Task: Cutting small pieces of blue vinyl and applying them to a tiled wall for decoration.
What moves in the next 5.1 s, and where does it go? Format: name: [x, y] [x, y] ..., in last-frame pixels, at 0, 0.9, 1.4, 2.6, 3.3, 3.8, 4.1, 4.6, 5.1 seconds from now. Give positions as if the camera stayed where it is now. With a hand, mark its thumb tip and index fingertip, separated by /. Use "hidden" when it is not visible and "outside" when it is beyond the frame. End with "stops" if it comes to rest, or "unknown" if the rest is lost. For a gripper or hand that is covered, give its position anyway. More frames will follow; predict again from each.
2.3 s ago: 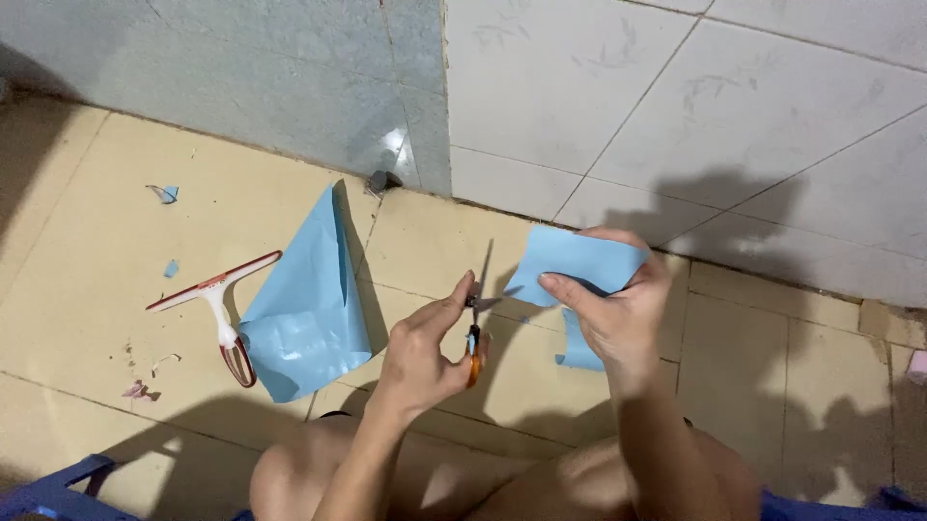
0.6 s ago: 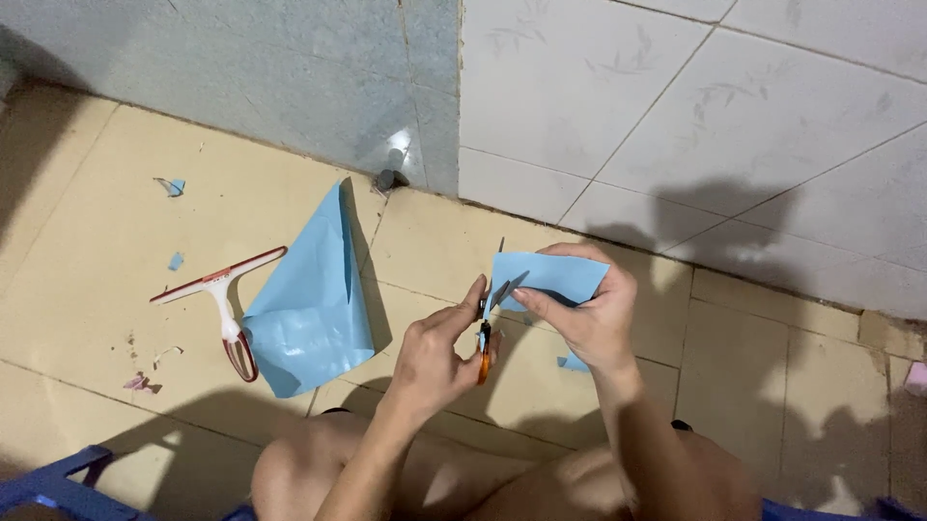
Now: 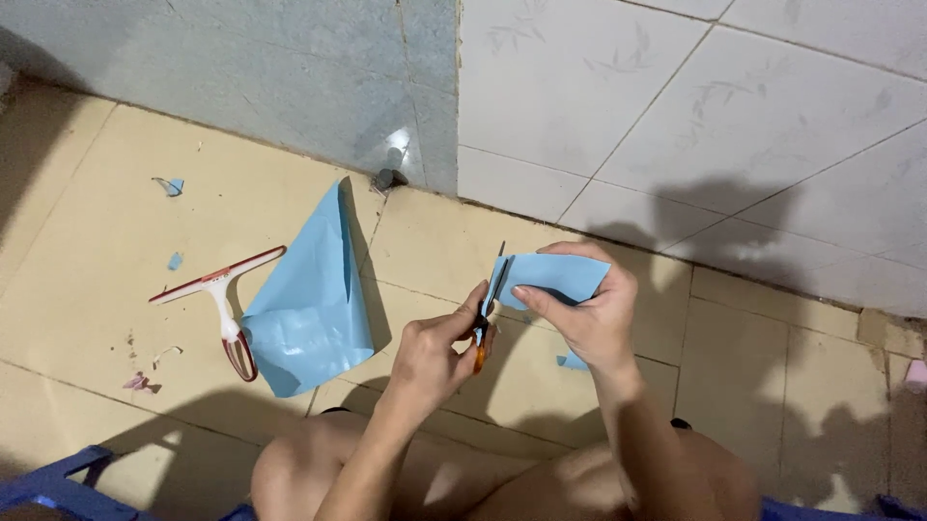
orange-handled scissors: [484, 316] [484, 314] [483, 317] [474, 311] [474, 312] [471, 321] [461, 329] stops
small square blue vinyl piece: [550, 278] [552, 279] [548, 280] [531, 286] [585, 263] [598, 253] [610, 241] [624, 239] [645, 260]
left hand: [490, 340]/[490, 288] [489, 337]/[489, 291] [491, 337]/[489, 283] [482, 332]/[476, 286] [458, 336]/[451, 327] [455, 338]/[444, 335] [423, 309]/[428, 296] [405, 316]/[397, 314] [433, 291]/[442, 288]
right hand: [511, 292]/[540, 255] [510, 293]/[539, 256] [511, 294]/[538, 256] [504, 298]/[523, 263] [627, 248]/[599, 224] [600, 271]/[610, 220] [612, 262]/[630, 212] [631, 267]/[653, 208] [660, 293]/[679, 246]

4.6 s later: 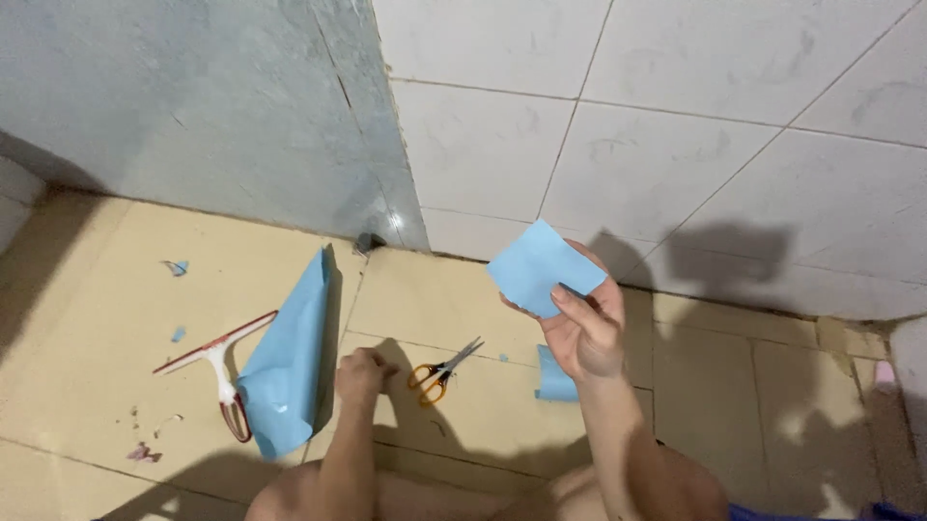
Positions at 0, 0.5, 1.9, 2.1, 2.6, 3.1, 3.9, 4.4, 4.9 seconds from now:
orange-handled scissors: [443, 370] [443, 370] [443, 370] [443, 370] [443, 370] [450, 362] [458, 370] [464, 380] [452, 359]
small square blue vinyl piece: [543, 268] [564, 283] [538, 416] [528, 406] [534, 340] [558, 318] [550, 337] [520, 362] [501, 378]
left hand: [393, 367]/[386, 366] [413, 337]/[421, 334] [499, 427]/[487, 408] [483, 419]/[476, 399] [438, 339]/[431, 309] [435, 391]/[433, 367] [481, 398]/[469, 348] [472, 390]/[463, 360] [443, 361]/[428, 334]
right hand: [553, 290]/[562, 241] [580, 310]/[588, 269] [576, 430]/[676, 290] [574, 418]/[658, 295] [535, 323]/[558, 322] [548, 311]/[564, 285] [546, 341]/[557, 306] [512, 368]/[509, 354] [489, 377]/[498, 377]

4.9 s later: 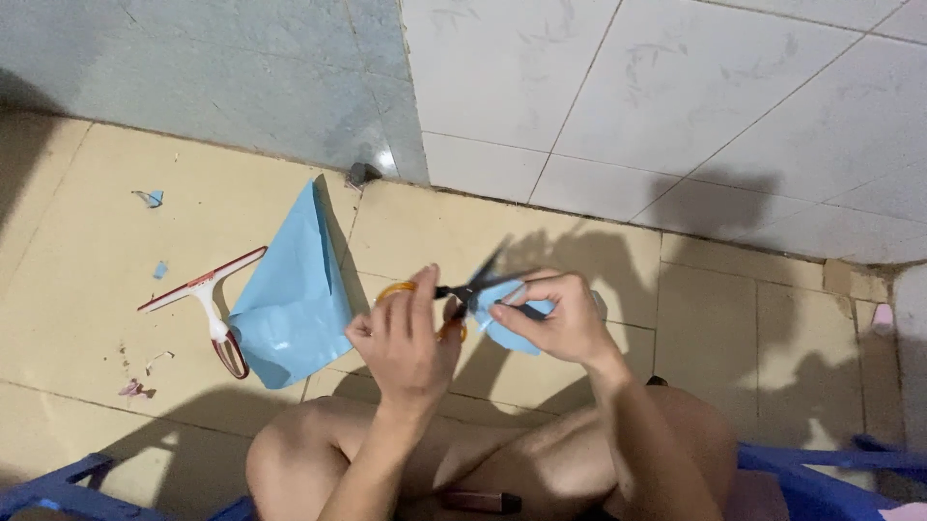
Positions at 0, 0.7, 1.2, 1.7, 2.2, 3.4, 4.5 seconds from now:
orange-handled scissors: [458, 294] [440, 326] [456, 312] [443, 331] [433, 293] [423, 313] [430, 320]
small square blue vinyl piece: [510, 314] [520, 293] [567, 267] [602, 243] [509, 286] [501, 296] [515, 297]
left hand: [448, 296]/[433, 266] [493, 335]/[462, 316] [434, 305]/[439, 297] [441, 352]/[433, 331] [476, 292]/[457, 283] [469, 309]/[452, 294] [474, 320]/[459, 299]
right hand: [497, 313]/[507, 313] [502, 310]/[507, 305] [564, 288]/[576, 245] [597, 251]/[616, 205] [511, 301]/[528, 223] [502, 313]/[503, 254] [507, 287]/[523, 281]

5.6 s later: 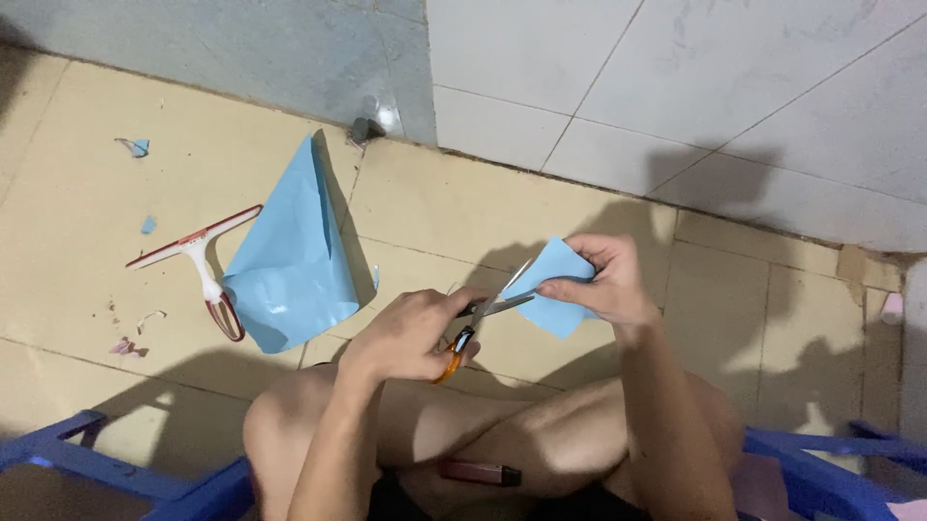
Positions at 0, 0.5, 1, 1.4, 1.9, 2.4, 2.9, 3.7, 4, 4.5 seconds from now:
orange-handled scissors: [475, 317] [471, 314] [472, 312] [472, 314] [469, 312] [467, 312] [466, 310] [444, 301] [443, 295] [435, 299]
small square blue vinyl piece: [550, 287] [548, 283] [547, 284] [545, 288] [545, 285] [545, 286] [544, 286] [537, 283] [532, 296] [533, 311]
left hand: [477, 355]/[486, 300] [476, 348]/[481, 301] [479, 343]/[482, 301] [476, 349]/[484, 298] [475, 340]/[480, 299] [455, 341]/[469, 314] [461, 342]/[466, 317] [460, 326]/[468, 271] [482, 314]/[477, 274] [468, 289]/[458, 274]
right hand: [532, 292]/[547, 265] [533, 287]/[546, 263] [531, 285]/[543, 263] [527, 293]/[542, 271] [527, 288]/[542, 269] [527, 290]/[543, 271] [529, 288]/[542, 272] [520, 278]/[532, 269] [517, 295]/[532, 282] [513, 317]/[517, 293]

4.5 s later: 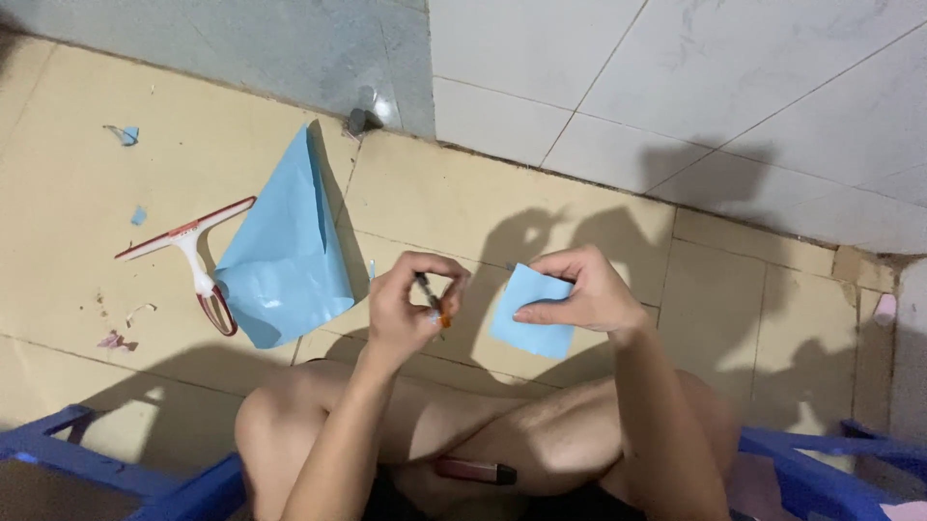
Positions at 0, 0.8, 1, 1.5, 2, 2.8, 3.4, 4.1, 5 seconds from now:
orange-handled scissors: [432, 298] [479, 313] [476, 313] [473, 313] [472, 310] [473, 313] [473, 313] [449, 306] [474, 306]
small square blue vinyl piece: [532, 311] [542, 297] [541, 296] [539, 295] [537, 292] [537, 299] [538, 300] [540, 292] [557, 292]
left hand: [465, 288]/[455, 273] [446, 350]/[484, 267] [445, 347]/[482, 268] [439, 352]/[479, 267] [437, 354]/[478, 270] [441, 345]/[479, 269] [445, 339]/[477, 277] [457, 341]/[467, 252] [441, 335]/[466, 265]
right hand: [511, 317]/[515, 293] [527, 299]/[544, 290] [521, 299]/[542, 290] [524, 297]/[539, 287] [517, 295]/[535, 286] [509, 301]/[519, 283] [518, 300]/[527, 283] [518, 293]/[538, 288] [545, 273]/[556, 274]

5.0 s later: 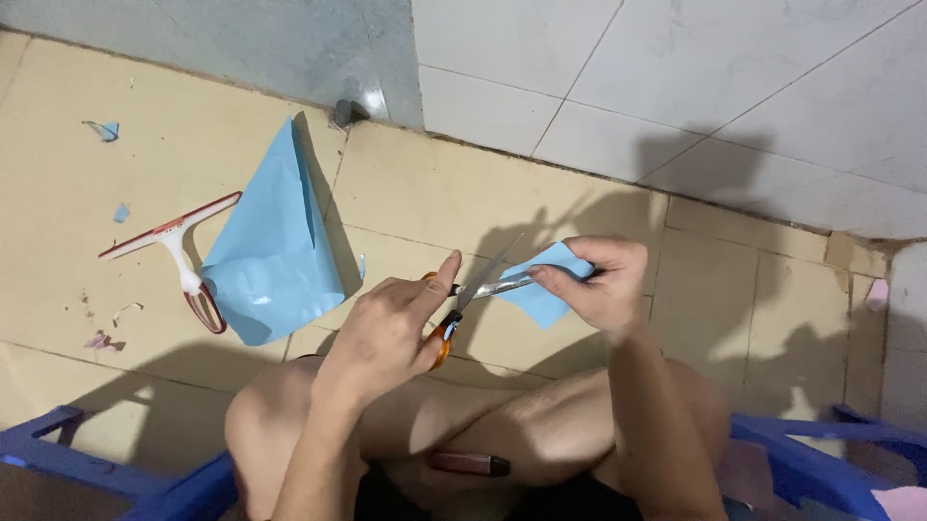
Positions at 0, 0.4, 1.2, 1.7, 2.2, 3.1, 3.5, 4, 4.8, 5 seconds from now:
orange-handled scissors: [462, 300] [462, 298] [459, 299] [462, 299] [464, 299] [435, 302] [438, 313] [394, 292] [394, 281] [382, 281]
small square blue vinyl piece: [546, 284] [533, 286] [533, 286] [530, 288] [518, 295] [517, 296] [507, 320] [508, 347] [485, 248] [480, 246]
left hand: [428, 330]/[452, 259] [430, 326]/[453, 258] [426, 326]/[456, 262] [431, 329]/[456, 254] [433, 328]/[455, 255] [452, 326]/[454, 246] [471, 321]/[466, 289] [440, 278]/[422, 263] [463, 296]/[432, 264] [452, 280]/[419, 261]
right hand: [533, 265]/[545, 266] [517, 271]/[533, 275] [524, 271]/[543, 280] [514, 275]/[536, 284] [501, 284]/[524, 295] [507, 280]/[542, 298] [484, 319]/[521, 324] [478, 356]/[494, 351] [483, 277]/[464, 270] [475, 279]/[458, 273]

